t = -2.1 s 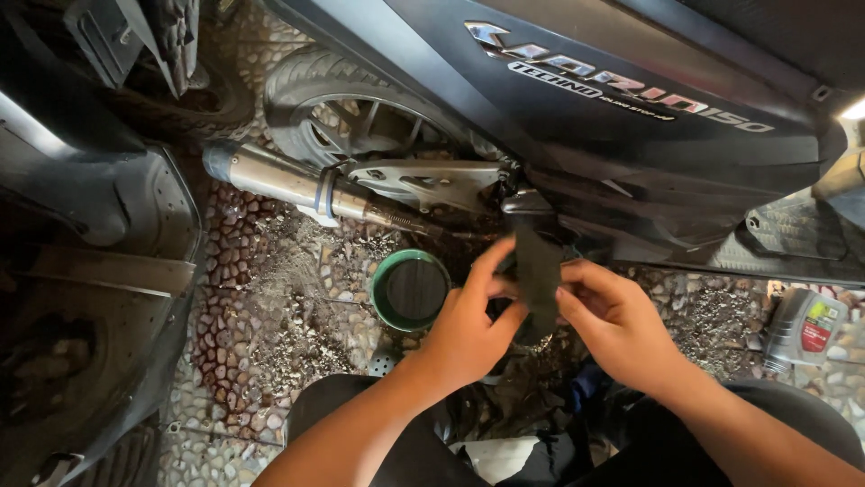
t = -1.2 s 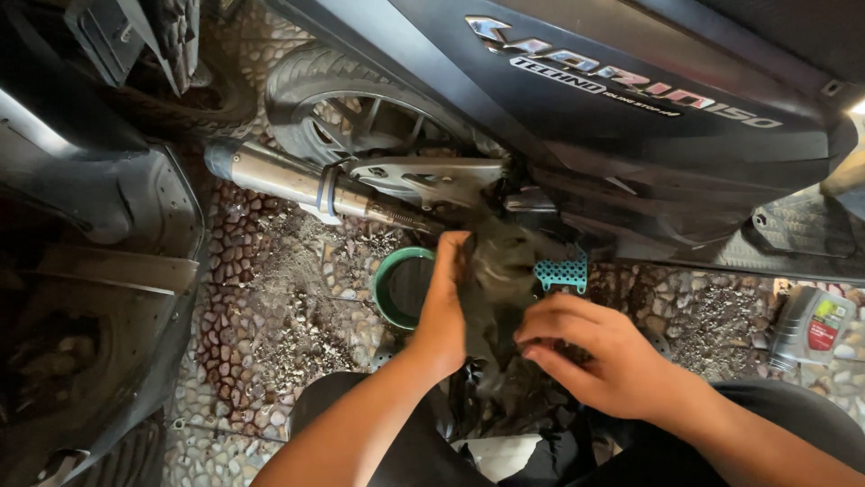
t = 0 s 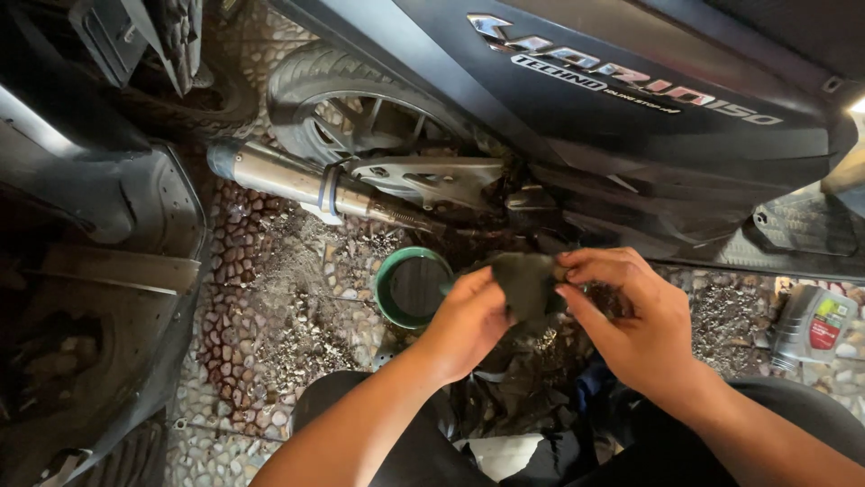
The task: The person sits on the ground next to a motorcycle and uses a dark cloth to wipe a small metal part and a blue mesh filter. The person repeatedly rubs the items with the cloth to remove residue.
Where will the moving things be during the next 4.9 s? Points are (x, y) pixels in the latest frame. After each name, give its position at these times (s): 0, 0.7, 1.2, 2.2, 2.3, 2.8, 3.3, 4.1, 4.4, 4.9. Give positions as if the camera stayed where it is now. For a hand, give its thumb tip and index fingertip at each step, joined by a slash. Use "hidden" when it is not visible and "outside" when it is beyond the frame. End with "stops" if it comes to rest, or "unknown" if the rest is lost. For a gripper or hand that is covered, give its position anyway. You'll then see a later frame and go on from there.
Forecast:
small round metal part: (560, 273) (572, 265) (570, 260) (565, 265) (571, 261) (577, 255) (560, 268) (565, 275) (566, 275) (584, 252)
left hand: (509, 284)/(530, 269) (524, 286)/(538, 272) (520, 284)/(536, 268) (514, 281)/(531, 257) (515, 282)/(534, 260) (504, 274)/(529, 249) (506, 283)/(532, 256) (525, 299)/(541, 269) (523, 299)/(540, 267) (514, 289)/(532, 256)
right hand: (563, 291)/(578, 274) (576, 280)/(590, 266) (578, 274)/(588, 258) (568, 282)/(583, 262) (578, 275)/(591, 257) (602, 251)/(594, 242) (565, 284)/(582, 267) (566, 288)/(584, 278) (567, 289)/(586, 279) (601, 257)/(605, 248)

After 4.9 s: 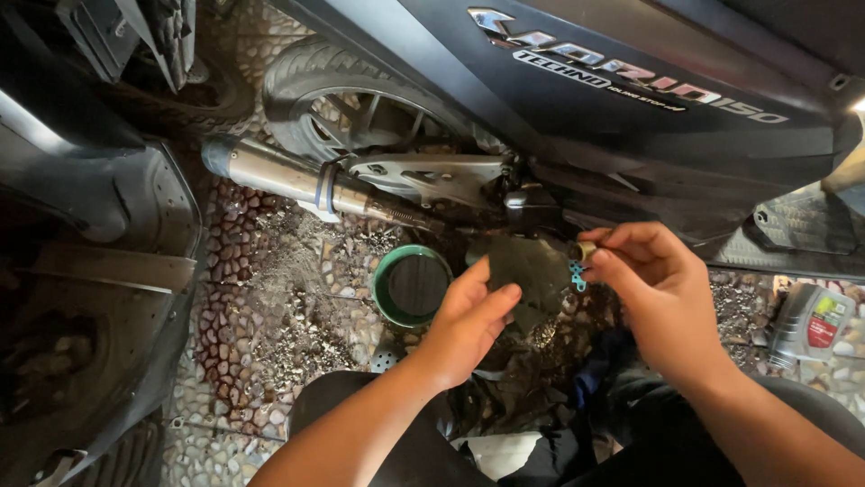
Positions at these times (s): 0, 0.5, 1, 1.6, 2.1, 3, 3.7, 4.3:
dark green cloth: (527, 279) (515, 264) (527, 269) (531, 263) (586, 269) (556, 237) (561, 233) (550, 228)
small round metal part: (585, 250) (574, 258) (579, 256) (620, 253) (648, 232) (589, 284) (629, 254) (617, 257)
left hand: (514, 289)/(532, 255) (503, 281)/(515, 234) (513, 284)/(520, 234) (541, 289)/(529, 226) (575, 321)/(597, 252) (566, 317)/(564, 198) (569, 313)/(568, 203) (559, 293)/(548, 197)
right hand: (602, 256)/(607, 246) (593, 258)/(591, 251) (582, 268)/(597, 256) (628, 265)/(638, 253) (652, 246)/(676, 231) (589, 305)/(613, 289) (631, 264)/(656, 249) (622, 272)/(644, 256)

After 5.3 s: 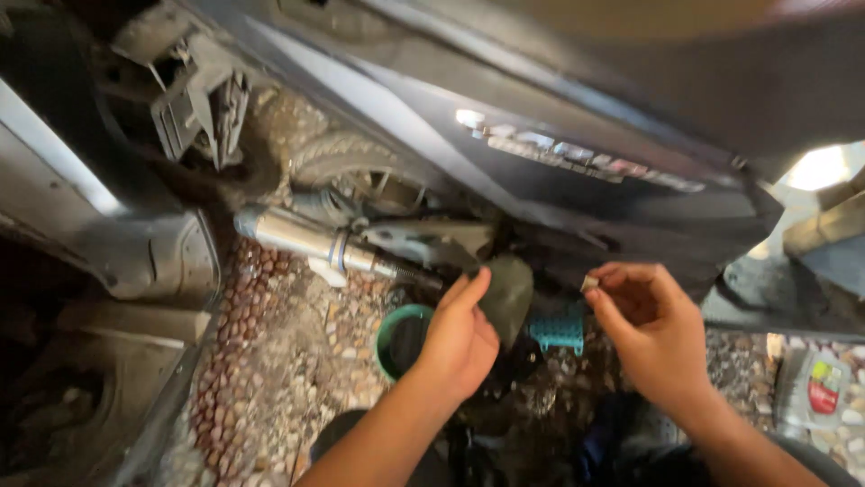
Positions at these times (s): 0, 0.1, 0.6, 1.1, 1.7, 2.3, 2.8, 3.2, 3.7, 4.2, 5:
dark green cloth: (506, 298) (508, 292) (531, 301) (523, 295) (528, 294) (551, 336) (558, 304) (549, 331) (554, 317) (551, 333) (545, 323)
small round metal part: (589, 283) (584, 286) (552, 311) (544, 323) hidden hidden hidden (574, 302) (578, 297) (564, 304) (595, 287)
left hand: (481, 272)/(494, 265) (480, 269)/(498, 260) (518, 299)/(526, 279) (507, 297)/(513, 276) (533, 314)/(528, 281) (544, 311)/(532, 290) (542, 307)/(551, 305) (533, 305)/(545, 298) (547, 321)/(557, 317) (533, 305)/(543, 322) (514, 288)/(532, 294)
right hand: (597, 297)/(609, 284) (592, 300)/(603, 288) (556, 324)/(569, 314) (547, 337)/(561, 323) (565, 326)/(565, 272) (572, 308)/(567, 300) (599, 288)/(596, 271) (577, 318)/(589, 296) (583, 315)/(601, 296) (569, 324)/(583, 302) (602, 297)/(615, 283)

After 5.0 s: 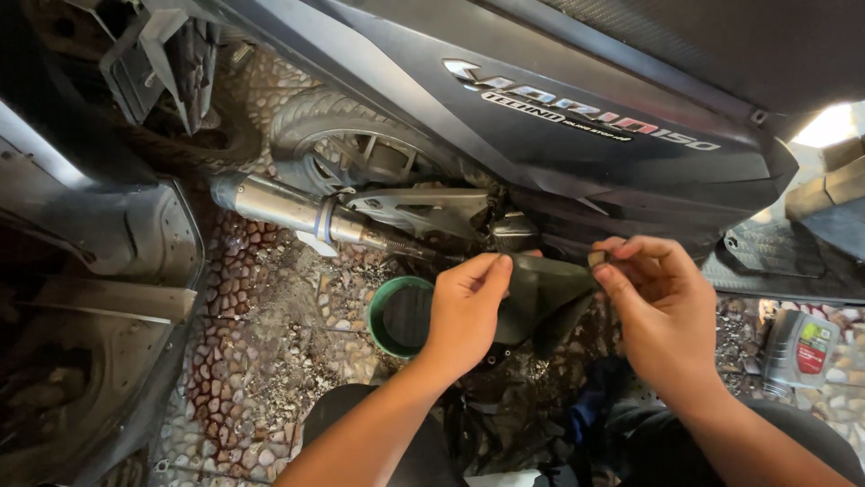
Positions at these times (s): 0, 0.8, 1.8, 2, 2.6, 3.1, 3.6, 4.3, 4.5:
small round metal part: (597, 258) (564, 275) (566, 277) (555, 277) (561, 290) (557, 277) (577, 275) (544, 281) (574, 263)
left hand: (510, 261)/(529, 267) (518, 273)/(526, 297) (516, 276)/(529, 284) (522, 279)/(538, 288) (525, 280)/(536, 298) (531, 287)/(530, 317) (525, 279)/(536, 297) (526, 280)/(540, 293) (519, 280)/(517, 301)
right hand: (605, 270)/(619, 254) (574, 287)/(590, 270) (575, 297)/(590, 271) (562, 293)/(574, 277) (565, 302)/(577, 294) (562, 290)/(576, 275) (578, 295)/(577, 266) (558, 297)/(550, 278) (585, 274)/(585, 254)

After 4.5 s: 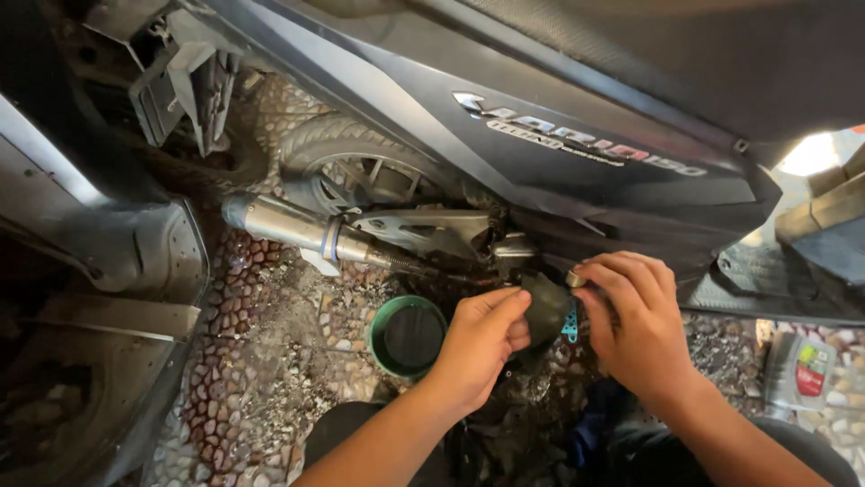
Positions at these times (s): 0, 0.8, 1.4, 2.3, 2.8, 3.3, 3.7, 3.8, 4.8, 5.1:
dark green cloth: (545, 307) (539, 307) (544, 309) (540, 307) (537, 303) (532, 303) (529, 299) (529, 298) (543, 308) (543, 307)
small round metal part: (574, 280) (546, 310) (565, 283) (555, 310) (553, 292) (562, 294) (545, 316) (553, 300) (569, 271) (579, 279)
left hand: (522, 296)/(520, 316) (527, 300)/(530, 320) (529, 303)/(539, 319) (524, 298)/(539, 304) (519, 295)/(539, 293) (510, 290)/(521, 296) (504, 288)/(521, 291) (505, 288)/(519, 292) (525, 301)/(543, 304) (522, 298)/(538, 307)
right hand: (584, 290)/(584, 271) (548, 327)/(554, 316) (570, 299)/(577, 290) (557, 320)/(564, 297) (558, 304)/(565, 282) (563, 306)/(574, 284) (552, 322)/(560, 300) (556, 313)/(562, 292) (574, 283)/(579, 262) (598, 278)/(571, 268)

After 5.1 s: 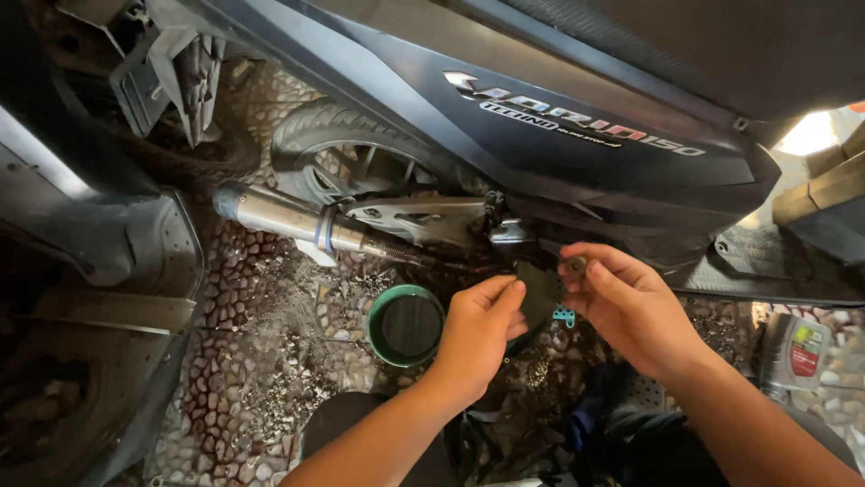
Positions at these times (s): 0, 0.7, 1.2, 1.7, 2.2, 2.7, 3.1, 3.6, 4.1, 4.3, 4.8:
small round metal part: (576, 265) (570, 270) (539, 303) (539, 301) (555, 281) (546, 302) (572, 265) (574, 271) (537, 306) (562, 280) (543, 299)
left hand: (518, 285)/(534, 294) (529, 291)/(547, 301) (525, 289)/(539, 304) (525, 291)/(542, 300) (523, 292)/(535, 303) (528, 295)/(542, 296) (517, 285)/(537, 289) (513, 284)/(529, 288) (509, 280)/(527, 284) (507, 283)/(521, 294) (502, 277)/(522, 278)
right hand: (595, 264)/(568, 254) (577, 280)/(580, 257) (545, 313)/(550, 292) (545, 314)/(550, 295) (562, 287)/(567, 278) (553, 312)/(556, 301) (581, 277)/(579, 256) (579, 281)/(575, 254) (543, 319)/(540, 304) (573, 282)/(566, 271) (551, 310)/(547, 299)

